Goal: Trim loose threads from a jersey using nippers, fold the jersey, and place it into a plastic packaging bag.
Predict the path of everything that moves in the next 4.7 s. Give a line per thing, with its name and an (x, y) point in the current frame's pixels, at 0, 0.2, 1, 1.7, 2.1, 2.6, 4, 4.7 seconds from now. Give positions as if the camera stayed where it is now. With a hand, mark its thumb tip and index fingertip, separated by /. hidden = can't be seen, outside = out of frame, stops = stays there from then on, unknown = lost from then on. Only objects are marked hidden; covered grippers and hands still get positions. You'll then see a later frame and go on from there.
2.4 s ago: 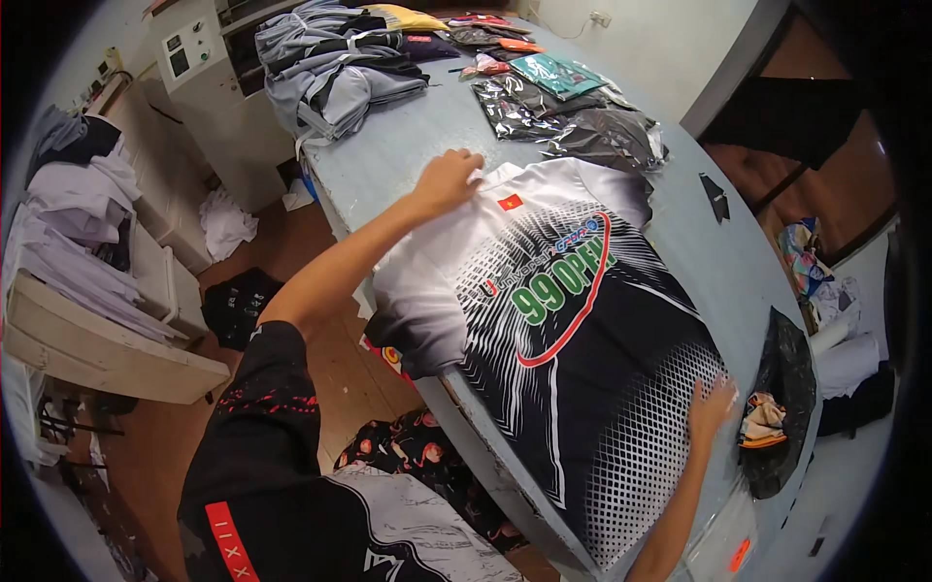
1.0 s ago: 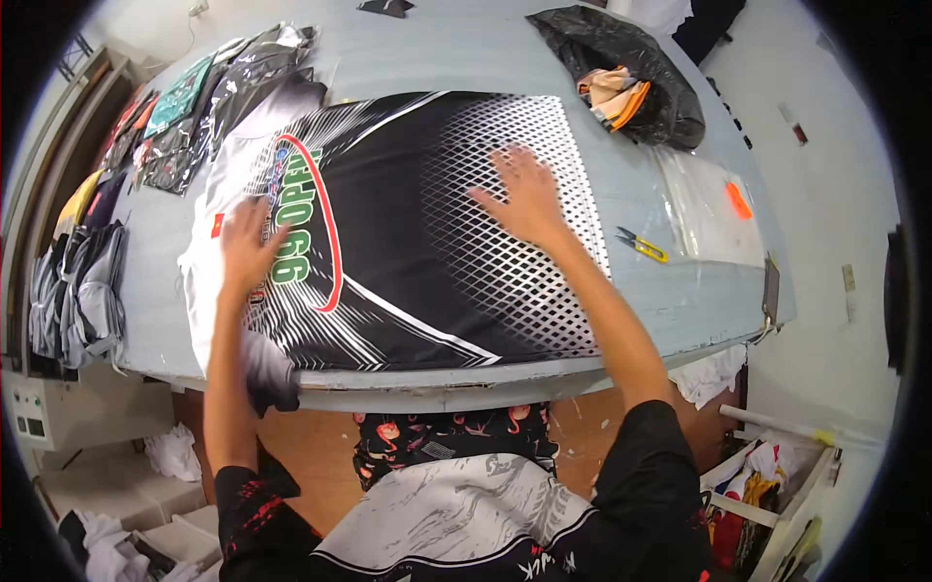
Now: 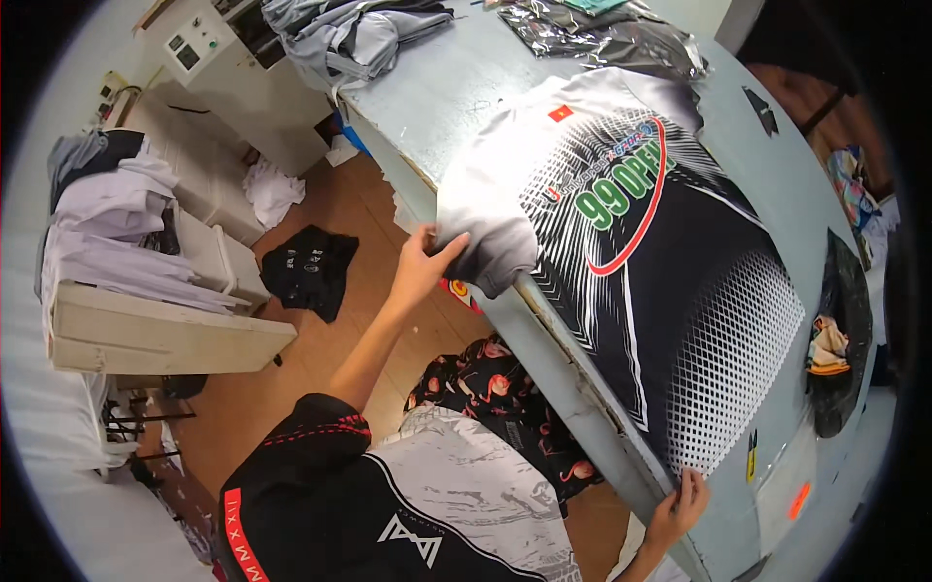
black and white printed jersey: (641, 262) (649, 266) (691, 231) (689, 231) (694, 242) (711, 260) (667, 243) (680, 229)
left hand: (461, 239)/(444, 220) (452, 226)/(457, 227) (559, 84)/(530, 70) (506, 87)/(494, 86) (499, 122)/(487, 120) (475, 114)/(465, 115) (493, 133)/(480, 131) (497, 128)/(486, 120)
right hand: (680, 493)/(688, 470) (692, 501)/(697, 484) (777, 393)/(786, 385) (770, 418)/(786, 409) (764, 436)/(781, 423) (753, 444)/(768, 433) (747, 461)/(760, 451) (761, 447)/(778, 438)

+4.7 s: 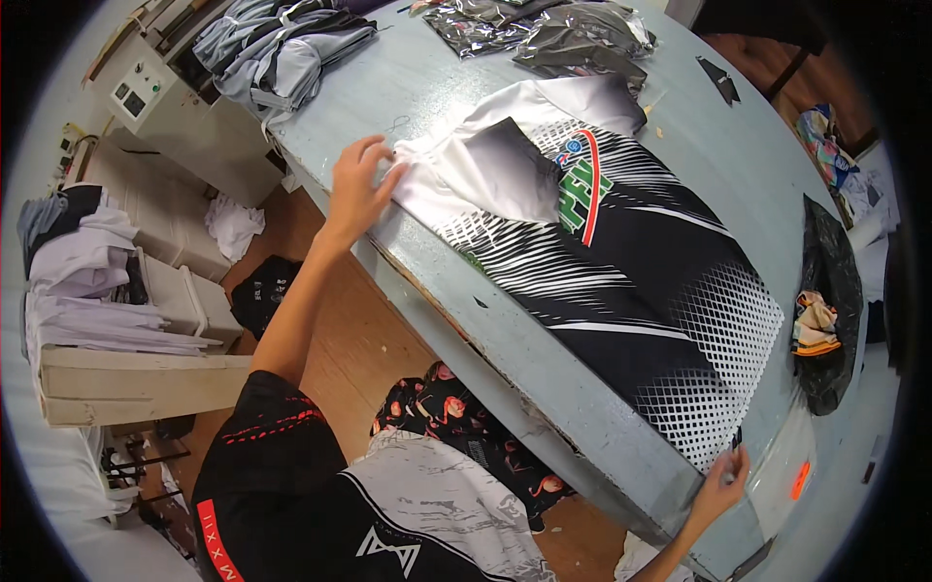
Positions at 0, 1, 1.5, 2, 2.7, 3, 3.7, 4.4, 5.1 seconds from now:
black and white printed jersey: (612, 255) (618, 242) (632, 265) (626, 258) (623, 266) (613, 261) (609, 261) (593, 282) (623, 294)
left hand: (408, 169)/(397, 161) (536, 140)/(530, 123) (431, 180)/(442, 165) (489, 147)/(469, 148) (508, 190)/(517, 156) (498, 174)/(501, 137) (396, 181)/(380, 179) (514, 98)/(497, 79) (498, 72)/(490, 78)
right hand: (726, 455)/(745, 445) (554, 219)/(580, 190) (558, 226)/(552, 204) (559, 236)/(551, 229) (519, 274)/(513, 236) (604, 342)/(620, 295) (695, 481)/(702, 468) (758, 350)/(768, 326) (766, 373)/(774, 370)

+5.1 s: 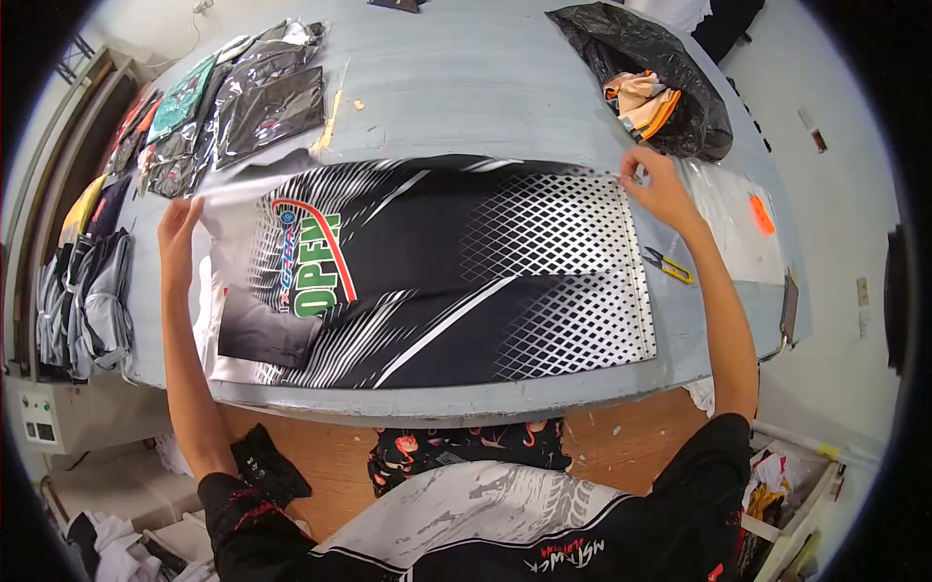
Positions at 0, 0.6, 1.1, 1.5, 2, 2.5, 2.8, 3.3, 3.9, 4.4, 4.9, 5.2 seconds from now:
black and white printed jersey: (415, 269) (424, 289) (404, 287) (397, 286) (385, 282) (378, 293) (367, 301) (400, 280) (395, 273) (387, 295) (375, 298) (369, 307)
left hand: (196, 205)/(197, 214) (221, 255)/(218, 254) (220, 253)/(211, 252) (233, 270)/(224, 272) (234, 261)/(225, 266) (213, 282)/(213, 287) (215, 296)/(213, 301) (220, 226)/(217, 241) (214, 243)/(212, 234) (198, 252)/(197, 247) (255, 325)/(252, 292) (249, 307)/(247, 287)
right hand: (624, 182)/(628, 173) (631, 244)/(630, 232) (659, 219)/(658, 215) (636, 267)/(637, 255) (563, 244)/(569, 236) (305, 224)/(309, 200) (330, 254)/(327, 234) (631, 217)/(651, 202) (646, 223)/(653, 224) (659, 249)/(664, 254) (632, 300)/(633, 277) (633, 290)/(625, 279)

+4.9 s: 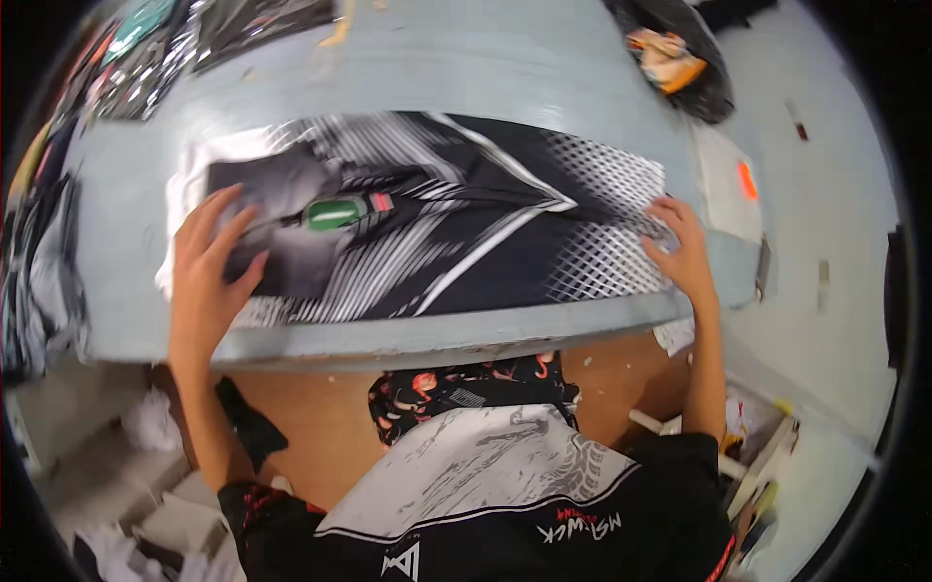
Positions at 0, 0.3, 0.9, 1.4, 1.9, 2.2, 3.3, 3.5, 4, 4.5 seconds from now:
black and white printed jersey: (415, 211) (400, 223) (396, 223) (393, 204) (392, 204) (391, 207) (387, 204) (389, 197) (386, 204) (389, 197)
left hand: (252, 253)/(253, 209) (241, 232)/(242, 205) (242, 250)/(237, 212) (237, 180)/(211, 146) (194, 139)/(189, 159) (197, 138)/(192, 147) (194, 154)/(205, 132) (193, 158)/(210, 137) (195, 149)/(209, 131) (192, 139)/(203, 122)
right hand: (652, 234)/(656, 213) (651, 225)/(646, 214) (660, 236)/(660, 229) (593, 199)/(600, 158) (597, 197)/(610, 157) (599, 198)/(610, 159) (615, 196)/(627, 165) stops

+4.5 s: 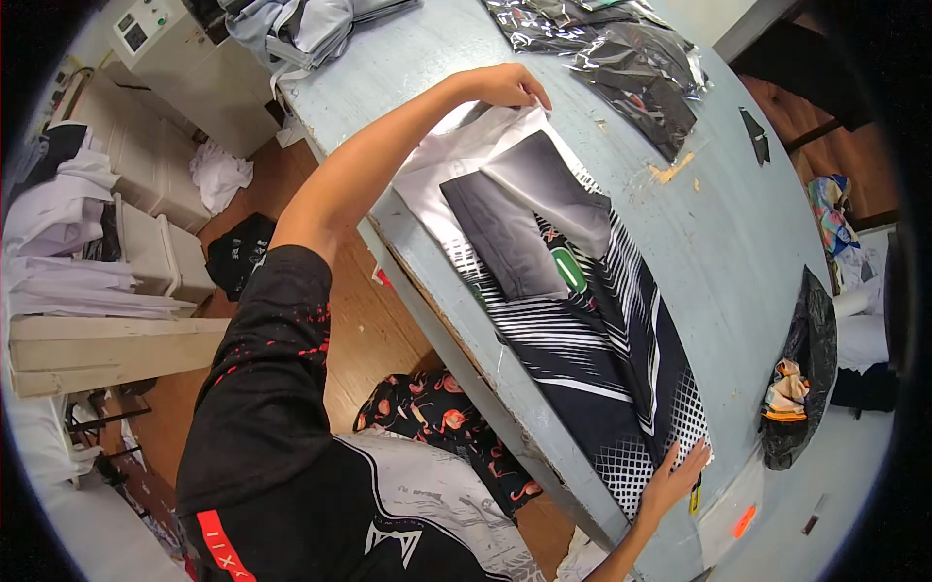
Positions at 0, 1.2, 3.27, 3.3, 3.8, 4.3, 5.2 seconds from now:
black and white printed jersey: (582, 298) (601, 345) (565, 282) (563, 282) (578, 327) (611, 368) (625, 372)
left hand: (530, 103)/(545, 104) (534, 172)/(544, 134) (487, 189)/(483, 183) (486, 188)/(479, 181) (509, 250)/(494, 241) (537, 301)/(530, 291) (468, 307)/(476, 289)
right hand: (679, 446)/(705, 439) (692, 457)/(715, 468) (624, 381)/(639, 373) (623, 373)/(636, 367) (655, 400)/(651, 405) (672, 433)/(671, 439) (666, 367)/(667, 381)

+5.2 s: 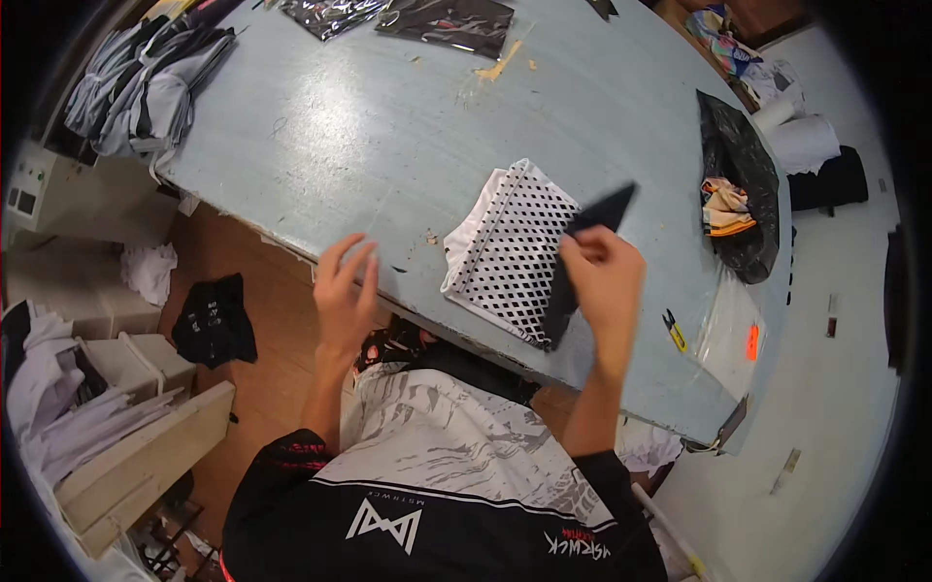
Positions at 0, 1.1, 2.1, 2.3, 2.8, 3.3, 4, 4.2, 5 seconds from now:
black and white printed jersey: (532, 255) (522, 308) (522, 301) (521, 300) (518, 299) (518, 302) (613, 182) (561, 190) (546, 189)
left hand: (378, 264)/(377, 247) (468, 266)/(475, 248) (488, 236)/(475, 220) (498, 244)/(492, 222) (495, 242)/(495, 228) (494, 244)/(490, 235) (550, 187)/(553, 174) (501, 218)/(506, 216) (496, 213)/(492, 206)
right hand: (565, 236)/(575, 247) (576, 289)/(580, 272) (576, 267)/(587, 253) (574, 265)/(585, 254) (575, 265)/(579, 255) (576, 268)/(578, 264) (658, 232)/(665, 223) (603, 249)/(605, 242) (577, 249)/(585, 233)

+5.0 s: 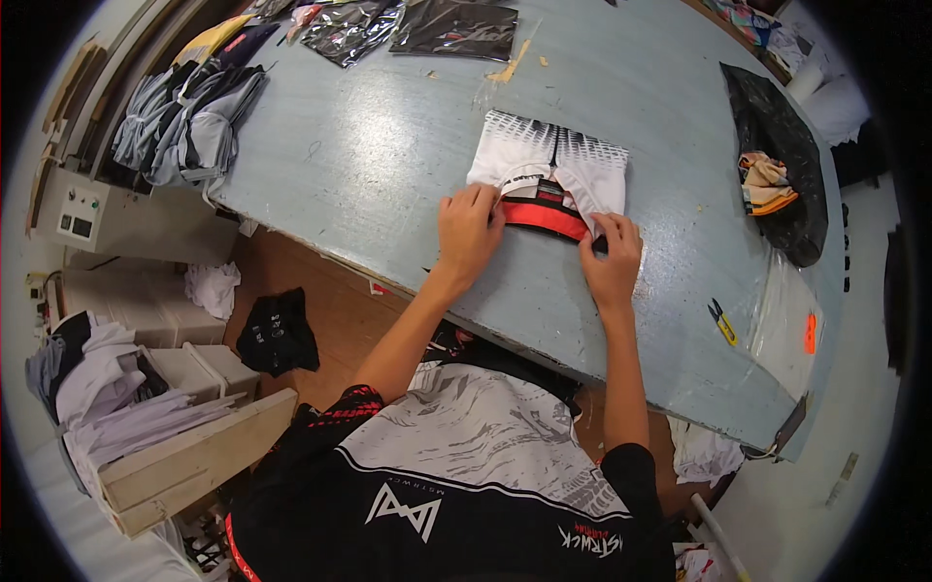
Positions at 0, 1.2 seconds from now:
left hand: (504, 207)/(497, 200) (476, 180)/(464, 166)
right hand: (592, 236)/(597, 217) (544, 212)/(535, 190)

